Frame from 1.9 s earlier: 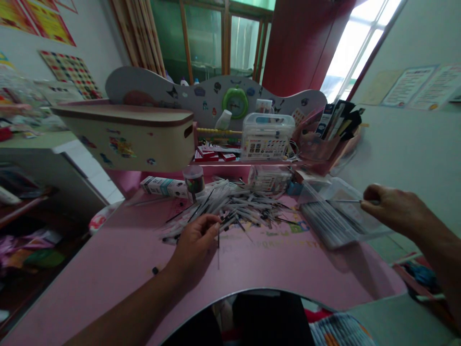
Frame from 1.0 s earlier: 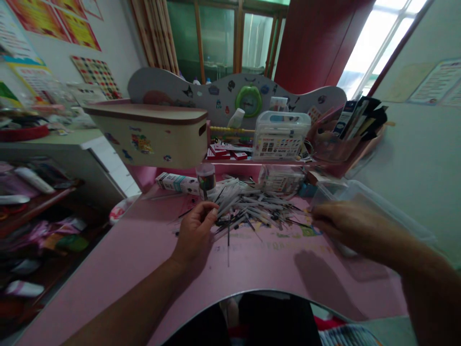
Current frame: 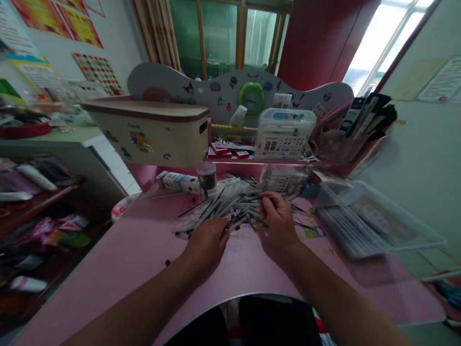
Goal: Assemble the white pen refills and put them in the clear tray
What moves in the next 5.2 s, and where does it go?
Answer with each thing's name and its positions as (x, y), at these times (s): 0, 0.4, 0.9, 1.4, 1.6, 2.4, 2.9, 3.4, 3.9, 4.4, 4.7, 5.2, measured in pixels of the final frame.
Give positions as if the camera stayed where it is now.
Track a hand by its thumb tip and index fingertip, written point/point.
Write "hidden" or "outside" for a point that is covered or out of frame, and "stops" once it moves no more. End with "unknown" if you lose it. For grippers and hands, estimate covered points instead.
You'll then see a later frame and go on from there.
white pen: (232, 226) (236, 218) (236, 219) (235, 219) (235, 220) (235, 220) (221, 208) (234, 219) stops
small black pen end plug: hidden (243, 237) (243, 237) (243, 237) (243, 237) (243, 237) (242, 239) (248, 210) (245, 214) (244, 215) hidden hidden
left hand: (226, 234)/(230, 235) (223, 231)/(230, 222) (228, 232)/(235, 227) (226, 235)/(234, 233) (227, 235)/(232, 235) (231, 234)/(235, 237) (228, 226)/(228, 201) (229, 227)/(241, 218) (231, 225)/(242, 219) (231, 227)/(242, 223) stops
right hand: (262, 198)/(258, 198) (266, 194)/(269, 195) (269, 194)/(278, 188) (266, 194)/(274, 188) (269, 193)/(274, 189) (253, 205)/(250, 204) (246, 239)/(243, 242) (248, 213)/(247, 208) (246, 216)/(244, 212) (246, 216)/(243, 215) (246, 215)/(247, 223) (247, 218)/(244, 219)

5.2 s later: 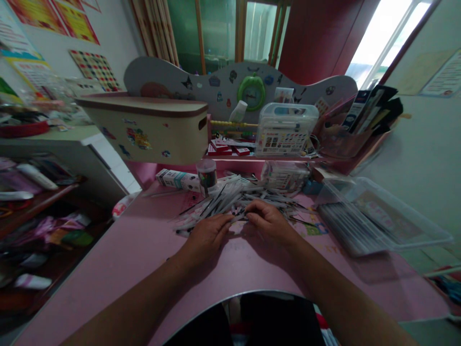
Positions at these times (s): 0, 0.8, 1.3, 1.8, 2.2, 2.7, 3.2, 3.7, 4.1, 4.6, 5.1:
right hand: (248, 216)/(246, 217) (247, 212)/(249, 222) (246, 213)/(254, 227) (246, 213)/(252, 226) (247, 214)/(251, 225) (246, 216)/(247, 220) (253, 221)/(251, 209) (243, 212)/(250, 216) (245, 210)/(251, 213) (245, 227)/(246, 209) (237, 226)/(238, 216)

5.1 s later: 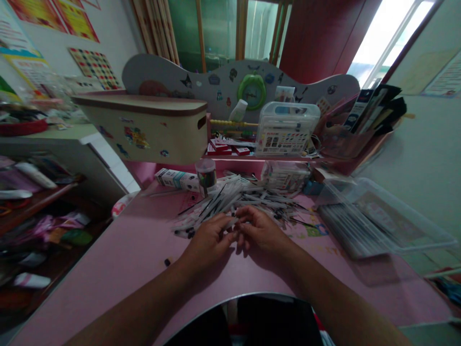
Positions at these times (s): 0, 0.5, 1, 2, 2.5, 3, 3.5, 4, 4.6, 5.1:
white pen: (232, 222) (206, 207) (228, 225) (186, 197) (194, 209) (201, 227) (227, 235) (233, 233) (233, 233) (234, 219)
left hand: (238, 232)/(241, 238) (212, 209)/(216, 210) (232, 236)/(236, 237) (190, 198)/(189, 196) (195, 220)/(196, 225) (195, 234)/(196, 236) (223, 239)/(228, 236) (231, 237)/(241, 237) (235, 235)/(239, 235) (229, 224)/(234, 231)
right hand: (237, 227)/(237, 216) (241, 220)/(240, 219) (232, 231)/(238, 230) (233, 238)/(233, 234) (233, 241)/(233, 237) (232, 242)/(232, 239) (227, 239)/(229, 233) (232, 234)/(238, 229) (238, 233)/(239, 229) (242, 220)/(246, 215)

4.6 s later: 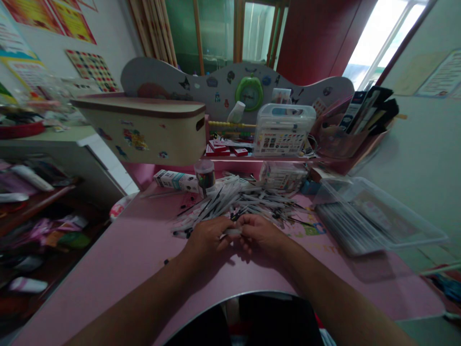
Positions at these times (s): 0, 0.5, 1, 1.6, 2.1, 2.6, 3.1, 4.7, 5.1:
white pen: (232, 233) (233, 219) (234, 219) (233, 220) (235, 221) (234, 221) (234, 221) (235, 222) (221, 221)
left hand: (234, 235)/(238, 234) (228, 224)/(233, 230) (230, 226)/(232, 232) (230, 227)/(235, 230) (230, 228)/(235, 230) (230, 228)/(234, 231) (229, 227)/(235, 229) (228, 228)/(234, 229) (225, 222)/(230, 223)
right hand: (237, 233)/(238, 229) (241, 220)/(245, 215) (240, 221)/(243, 215) (238, 222)/(241, 217) (241, 216)/(245, 227) (240, 221)/(242, 223) (244, 215)/(247, 225) (249, 222)/(246, 227) (253, 204)/(251, 207)

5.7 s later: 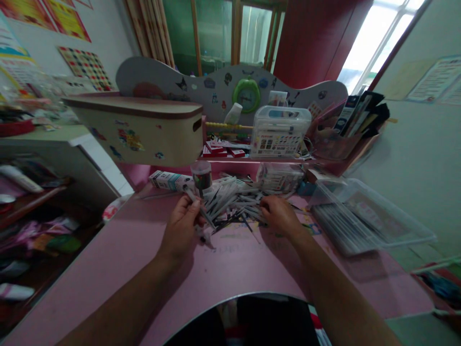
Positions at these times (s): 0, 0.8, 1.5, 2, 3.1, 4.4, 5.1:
white pen: (200, 209) (194, 206) (203, 207) (208, 209) (212, 208) (218, 213) (262, 179)
left hand: (203, 201)/(200, 203) (195, 198)/(195, 200) (210, 204)/(204, 204) (219, 209)/(212, 206) (208, 205)/(204, 205) (220, 212)/(215, 211) unknown
right hand: (263, 208)/(260, 211) (245, 216)/(244, 217) (243, 218)/(242, 215) (243, 218)/(242, 217) (236, 217)/(238, 214) (237, 218)/(238, 217) (279, 190)/(279, 191)

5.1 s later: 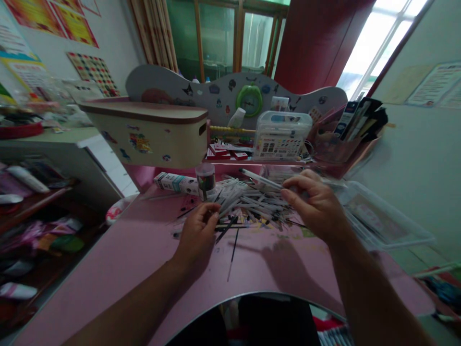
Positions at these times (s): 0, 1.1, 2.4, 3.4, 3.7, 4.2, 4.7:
thin black ink refill: (233, 253) (233, 253) (233, 253) (273, 192) (276, 191) (275, 191) (267, 195)
right hand: (282, 191)/(281, 192) (366, 224)/(370, 228) (244, 229)/(241, 232) (264, 199)/(268, 192) (273, 194)/(275, 193) (273, 193)/(275, 192) (265, 194)/(267, 195)

